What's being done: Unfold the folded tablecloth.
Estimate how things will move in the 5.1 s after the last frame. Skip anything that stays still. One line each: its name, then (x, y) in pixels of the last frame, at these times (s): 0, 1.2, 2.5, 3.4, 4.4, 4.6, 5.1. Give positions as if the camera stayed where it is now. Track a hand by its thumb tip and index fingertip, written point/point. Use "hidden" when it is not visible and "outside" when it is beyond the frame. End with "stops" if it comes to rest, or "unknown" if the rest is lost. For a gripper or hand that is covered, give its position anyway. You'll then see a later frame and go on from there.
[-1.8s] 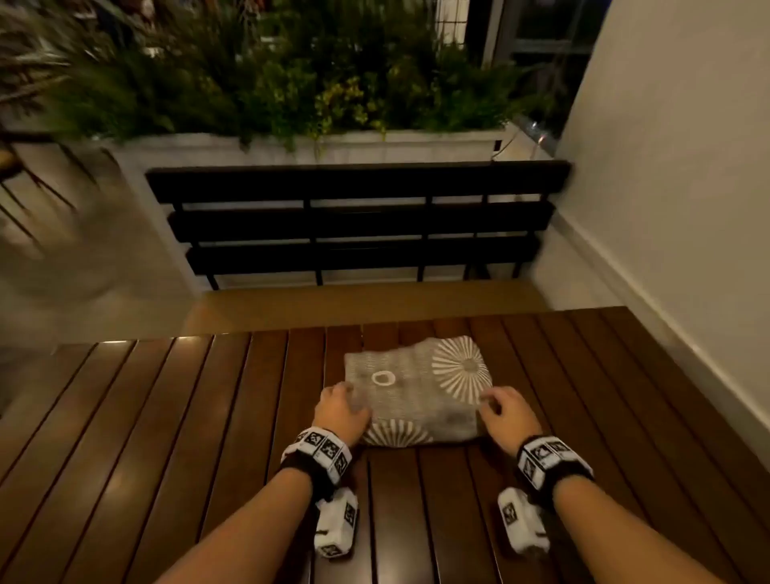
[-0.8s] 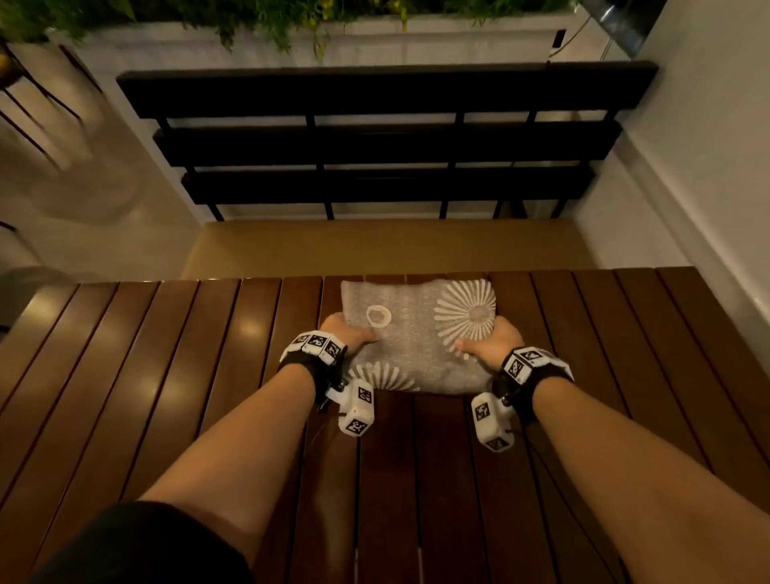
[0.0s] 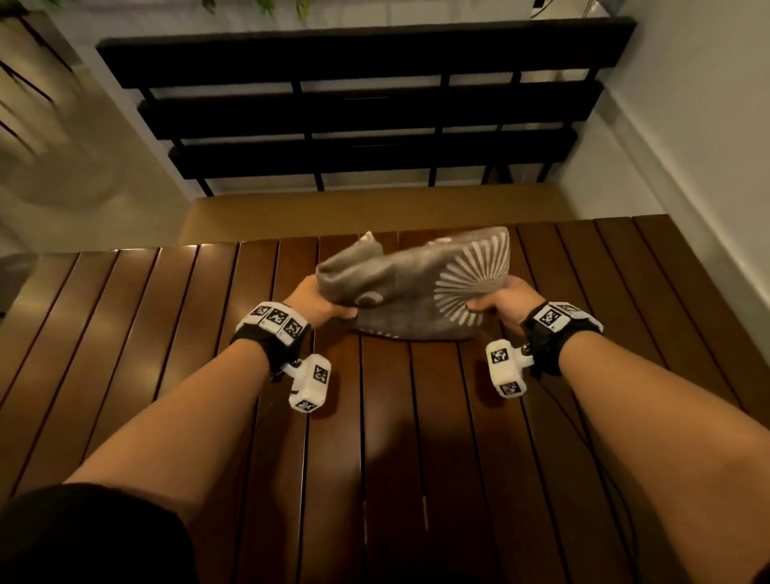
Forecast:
grey tablecloth with white sunburst pattern: (415, 289) (402, 354) (411, 317) (402, 356) (393, 365) (392, 354) (429, 354)
left hand: (356, 314)/(358, 286) (408, 435)/(383, 350) (361, 331)/(350, 328) (386, 418)/(374, 366) (429, 268)/(375, 258) (427, 261)/(405, 273) (525, 279)/(511, 262)
right hand: (469, 311)/(463, 288) (422, 413)/(416, 343) (447, 327)/(458, 327) (411, 428)/(407, 368) (463, 344)/(433, 306) (475, 346)/(439, 314) (555, 354)/(557, 341)

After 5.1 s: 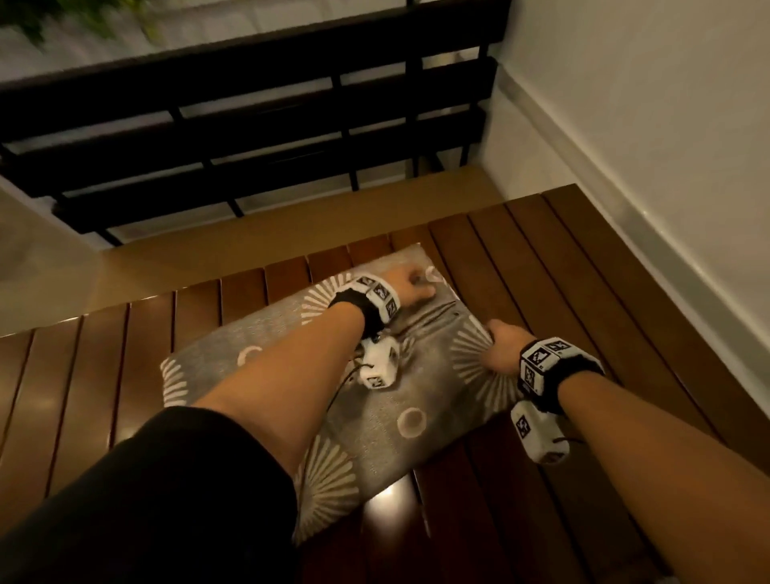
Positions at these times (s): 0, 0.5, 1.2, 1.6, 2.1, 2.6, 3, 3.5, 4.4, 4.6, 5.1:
grey tablecloth with white sunburst pattern: (355, 388) (361, 393) (341, 374) (333, 354) (330, 367) (334, 371) (323, 391) (336, 443) (340, 485) (344, 472) (343, 480)
left hand: (437, 286)/(424, 269) (445, 342)/(439, 309) (307, 420)/(300, 340) (302, 396)/(285, 330) (275, 424)/(242, 395) (231, 424)/(204, 397) (222, 449)/(249, 416) outside/(292, 539) outside/(345, 583) outside/(364, 561) outside/(253, 555)
right hand: (483, 359)/(484, 342) (453, 384)/(438, 326) (421, 371)/(427, 310) (412, 352)/(411, 302) (413, 372)/(428, 318) (408, 379)/(398, 345) (416, 413)/(415, 415) (455, 552)/(423, 520) outside/(386, 557) outside/(373, 549) outside/(378, 572)

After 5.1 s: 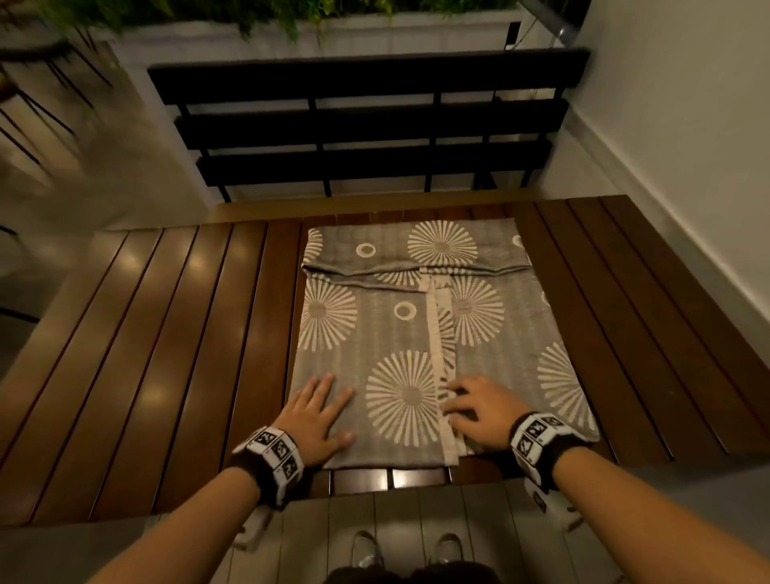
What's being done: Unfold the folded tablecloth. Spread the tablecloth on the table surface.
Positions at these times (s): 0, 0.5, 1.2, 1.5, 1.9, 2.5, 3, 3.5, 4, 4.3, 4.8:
grey tablecloth with white sunburst pattern: (431, 337) (425, 337) (432, 338) (432, 325) (431, 316) (425, 287) (427, 295) (425, 280) (426, 287) (427, 299) (425, 313)
left hand: (359, 432)/(350, 386) (384, 355)/(366, 329) (376, 269)/(358, 256) (350, 263)/(303, 251) (330, 247)/(323, 249) (332, 173)/(347, 180) (362, 248)/(340, 237) (390, 186)/(387, 183) (407, 267)/(400, 245) (438, 305)/(422, 283) (455, 319)/(413, 283)
right hand: (449, 417)/(444, 412) (534, 336)/(556, 324) (497, 261)/(505, 246) (488, 252)/(504, 252) (475, 251)/(491, 257) (481, 181)/(478, 182) (450, 249)/(447, 248) (432, 256)/(420, 243) (436, 259)/(429, 237) (436, 279)/(443, 258) (439, 292)/(416, 284)

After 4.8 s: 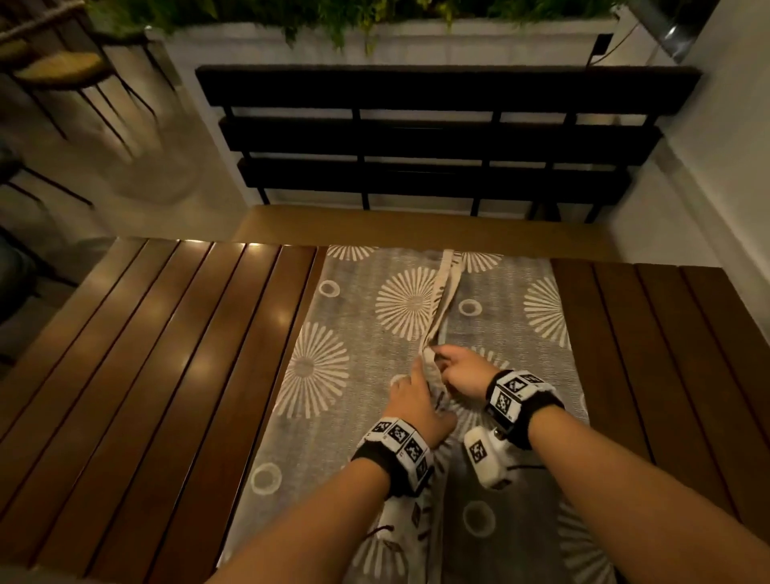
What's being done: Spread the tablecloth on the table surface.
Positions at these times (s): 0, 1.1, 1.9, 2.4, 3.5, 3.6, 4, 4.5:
grey tablecloth with white sunburst pattern: (423, 397) (425, 392) (425, 383) (426, 374) (276, 376) (249, 372) (195, 391) (226, 388)
left hand: (457, 415)/(416, 356) (367, 425)/(393, 414) (332, 465)/(341, 447) (320, 440)/(346, 400) (120, 483)/(147, 423) (87, 484)/(120, 427) (28, 483)/(65, 435) (106, 497)/(121, 418)
right hand: (445, 373)/(421, 357) (437, 285)/(428, 291) (439, 284)/(435, 285) (430, 250)/(435, 242) (223, 220)/(254, 218) (198, 224)/(230, 221) (131, 254)/(149, 254) (180, 275)/(193, 271)

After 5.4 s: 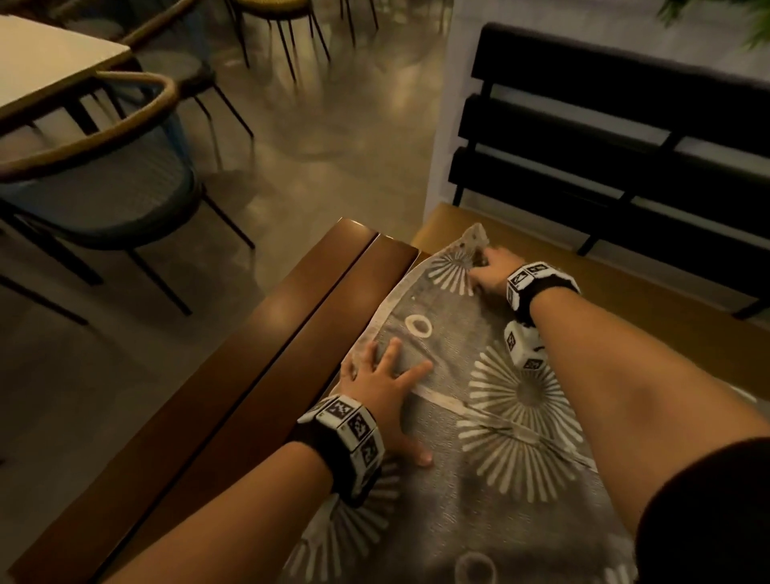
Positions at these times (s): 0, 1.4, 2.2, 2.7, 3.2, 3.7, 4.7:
grey tablecloth with white sunburst pattern: (517, 470) outside outside outside outside outside outside
left hand: (430, 461)/(432, 361) (570, 463)/(566, 427) outside outside outside outside outside
right hand: (465, 276)/(471, 257) outside outside outside unknown

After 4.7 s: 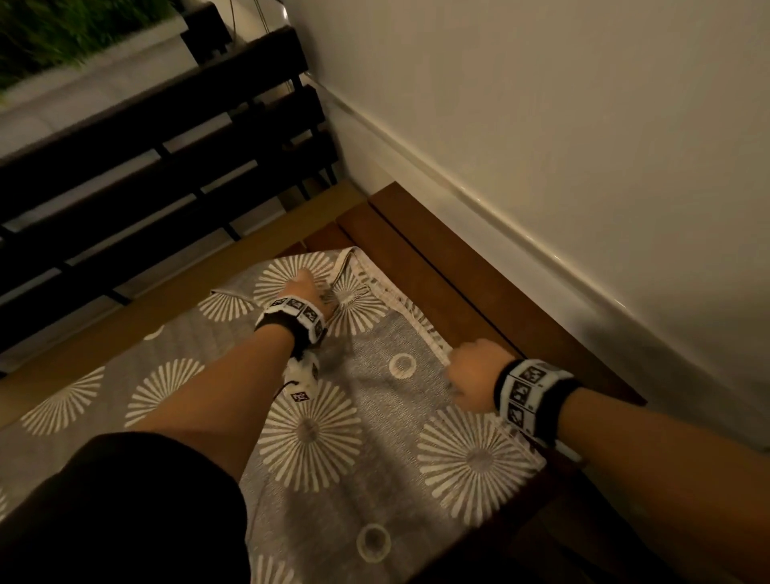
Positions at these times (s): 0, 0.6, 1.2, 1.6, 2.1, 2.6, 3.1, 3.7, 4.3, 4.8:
grey tablecloth with white sunburst pattern: (259, 434) (259, 432) (243, 432) (221, 468) (200, 478) (198, 502) (217, 493) (241, 469) stops
left hand: (339, 299)/(309, 283) (316, 281)/(309, 289) (398, 326)/(385, 304) (449, 463)/(418, 390) (480, 515)/(453, 451) (414, 475)/(375, 432) (441, 475)/(395, 429) (278, 500)/(237, 470) (140, 512)/(131, 427) (166, 482)/(161, 403)
right hand: (451, 390)/(463, 385) (432, 390)/(396, 354) (430, 386)/(398, 353) (458, 411)/(430, 387) (486, 480)/(471, 427) (434, 452)/(423, 407) (436, 458)/(421, 401) (363, 399)/(372, 400) (219, 504)/(228, 412) (200, 557)/(201, 459)

